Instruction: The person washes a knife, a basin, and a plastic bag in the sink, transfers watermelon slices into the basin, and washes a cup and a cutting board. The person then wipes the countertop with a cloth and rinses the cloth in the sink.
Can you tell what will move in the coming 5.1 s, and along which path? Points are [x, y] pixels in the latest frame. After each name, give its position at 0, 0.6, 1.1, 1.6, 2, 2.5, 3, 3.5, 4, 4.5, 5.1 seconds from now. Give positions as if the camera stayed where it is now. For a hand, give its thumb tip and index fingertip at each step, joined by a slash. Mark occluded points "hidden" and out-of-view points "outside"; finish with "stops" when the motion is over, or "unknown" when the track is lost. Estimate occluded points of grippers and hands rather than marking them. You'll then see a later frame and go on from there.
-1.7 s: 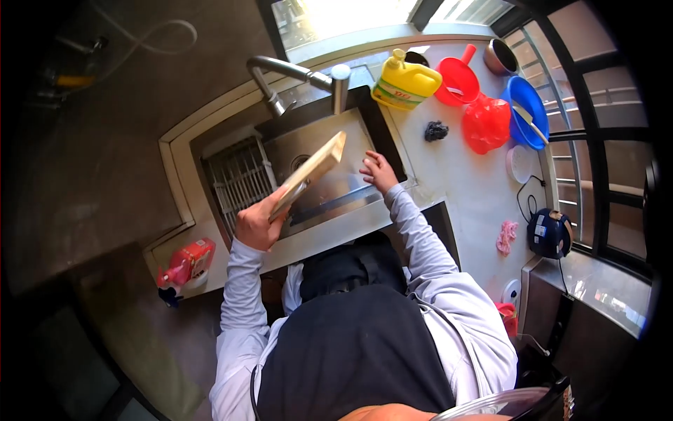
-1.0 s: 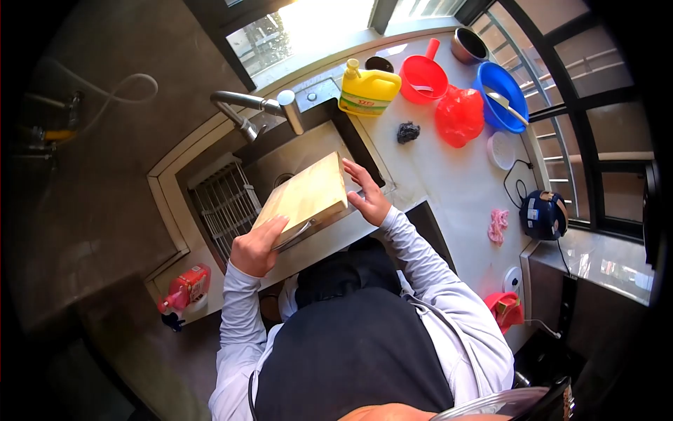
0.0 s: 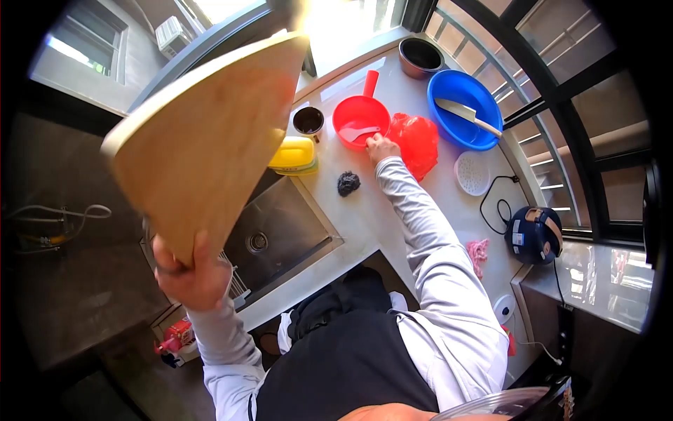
wooden cutting board: [210, 142] [354, 44] [348, 53] [347, 51] [349, 49] [348, 45] [346, 53] stops
red water scoop with white spoon: [361, 121] [379, 156] stops
pink cloth: [477, 255] [477, 255] [477, 255] [477, 255] [477, 255] [477, 255] [477, 255] [476, 251] [457, 321] [444, 270] [463, 321]
left hand: [199, 232]/[177, 217] [362, 28]/[348, 18] [355, 26]/[347, 19] [347, 19]/[331, 14] [348, 20]/[332, 12] [350, 17]/[330, 17] [404, 234]/[396, 236] [369, 300]/[364, 301] [408, 304]/[404, 307] [404, 312]/[399, 315] [396, 312]/[391, 314]
right hand: [367, 148]/[371, 144] [392, 188]/[396, 185] [396, 187]/[396, 180] [395, 187]/[395, 180] [393, 187]/[394, 180] [394, 186]/[395, 172] [409, 246]/[415, 233] [473, 268]/[488, 262] [462, 328]/[474, 327] [448, 278]/[466, 273] [464, 322]/[473, 329]

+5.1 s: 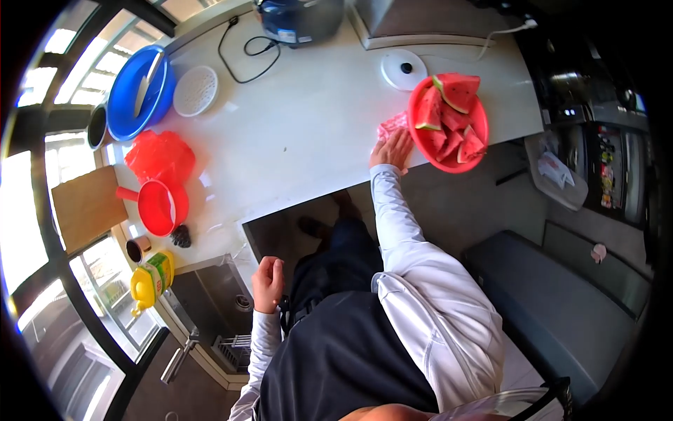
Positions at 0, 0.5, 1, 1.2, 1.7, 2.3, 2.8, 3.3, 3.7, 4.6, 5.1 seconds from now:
pink cloth: [393, 131] [255, 166] [246, 131] [217, 137] [236, 204] [246, 288] [256, 280] [243, 282] [253, 208] [221, 230] [215, 229]
steel wool scrubber: [181, 236] [181, 236] [181, 236] [181, 236] [181, 236] [181, 236] [181, 236] [181, 236] [181, 236] [181, 236] [167, 245]
left hand: [279, 261]/[282, 265] [264, 286]/[268, 289] [252, 315]/[258, 316] [251, 310]/[257, 311] [244, 314]/[251, 313] [265, 362]/[270, 361] [275, 365]/[280, 363] [255, 360]/[261, 358] [258, 333]/[265, 333] [206, 287]/[201, 284] [176, 256]/[160, 247]
right hand: [383, 138]/[401, 128] [252, 189]/[250, 164] [236, 154]/[231, 132] [212, 159]/[198, 146] [225, 231]/[212, 214] [233, 287]/[233, 282] [245, 289]/[245, 283] [211, 287]/[209, 273] [243, 217]/[229, 202] [222, 246]/[210, 241] [209, 242]/[201, 237]

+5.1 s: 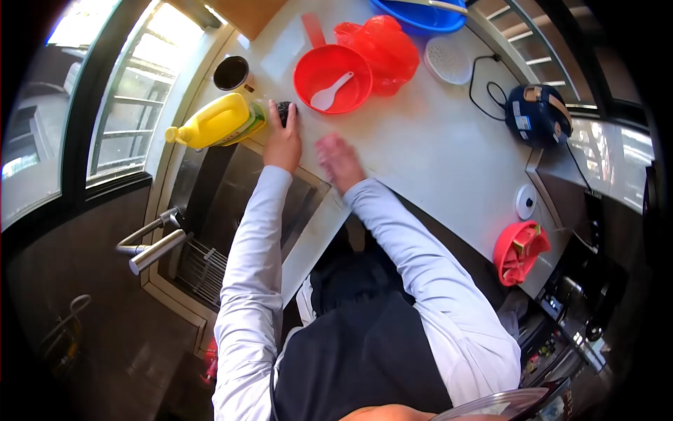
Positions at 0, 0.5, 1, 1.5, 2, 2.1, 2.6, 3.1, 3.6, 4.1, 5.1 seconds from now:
pink cloth: [329, 151] [361, 173] [461, 201] [480, 205] [501, 225] [506, 228] [510, 232] [502, 220] [509, 254] [496, 236] [440, 124]
red basin of watermelon slices: [519, 252] [519, 252] [519, 252] [523, 254] [525, 280] [529, 282] [541, 282] stops
left hand: [292, 135]/[290, 108] [306, 225]/[309, 215] [442, 230]/[457, 216] [478, 212]/[485, 207] [503, 229]/[509, 223] [508, 239]/[512, 232] [502, 244]/[510, 238] [502, 237]/[507, 225] [488, 252]/[488, 247] [426, 277]/[427, 275] [351, 236]/[355, 235]
right hand: [336, 161]/[334, 149] [367, 184]/[366, 173] [457, 212]/[477, 202] [502, 276]/[503, 267] [505, 301]/[506, 293] [509, 301]/[510, 294] [523, 293]/[523, 288] [514, 289]/[517, 285] [508, 264]/[519, 258] [489, 233]/[502, 230] [445, 134]/[451, 123]

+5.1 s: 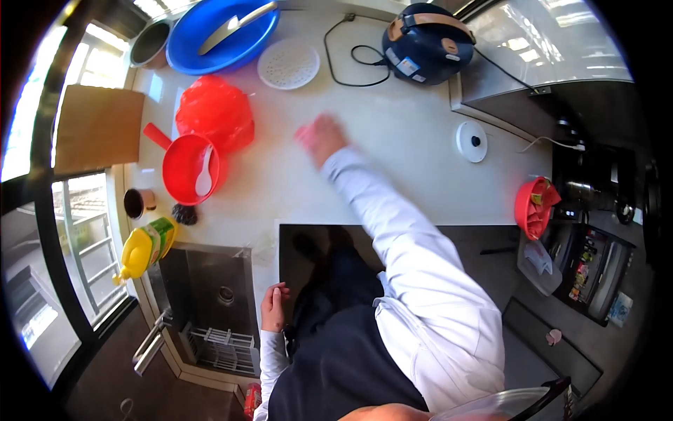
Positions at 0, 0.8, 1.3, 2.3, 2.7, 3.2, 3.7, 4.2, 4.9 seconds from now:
pink cloth: [312, 135] [434, 156] [390, 180] [252, 293] [259, 317] [198, 286] [217, 354] [211, 326] [186, 306]
left hand: [276, 289]/[284, 285] [309, 248]/[314, 247] [320, 251]/[325, 249] [268, 344]/[272, 337] [269, 356]/[271, 349] [290, 360]/[291, 352] [254, 373]/[247, 368] [209, 327]/[210, 323] [179, 312]/[182, 310]
right hand: [322, 140]/[325, 125] [437, 161]/[444, 151] [392, 178]/[402, 164] [253, 296]/[242, 289] [262, 324]/[249, 318] [200, 289]/[204, 285] [211, 354]/[209, 351] [174, 342]/[161, 329] [177, 303]/[178, 292]

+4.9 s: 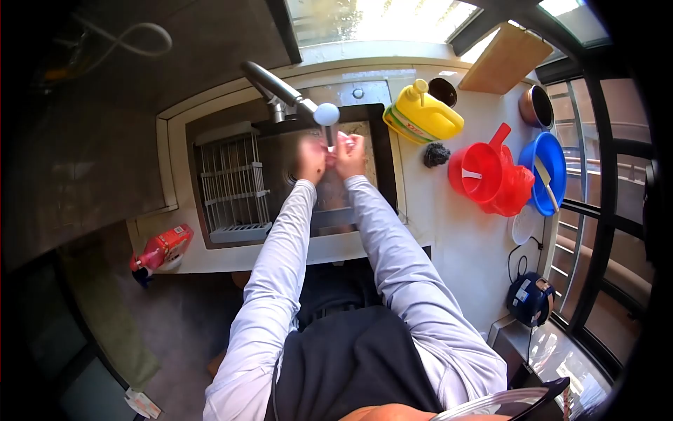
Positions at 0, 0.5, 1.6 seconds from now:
pink cloth: [331, 152] [316, 164] [325, 157]
left hand: [320, 142]/[320, 144] [308, 143]/[317, 155] [320, 156]/[318, 144]
right hand: [336, 140]/[345, 139] [319, 157]/[316, 159] [327, 158]/[327, 149]

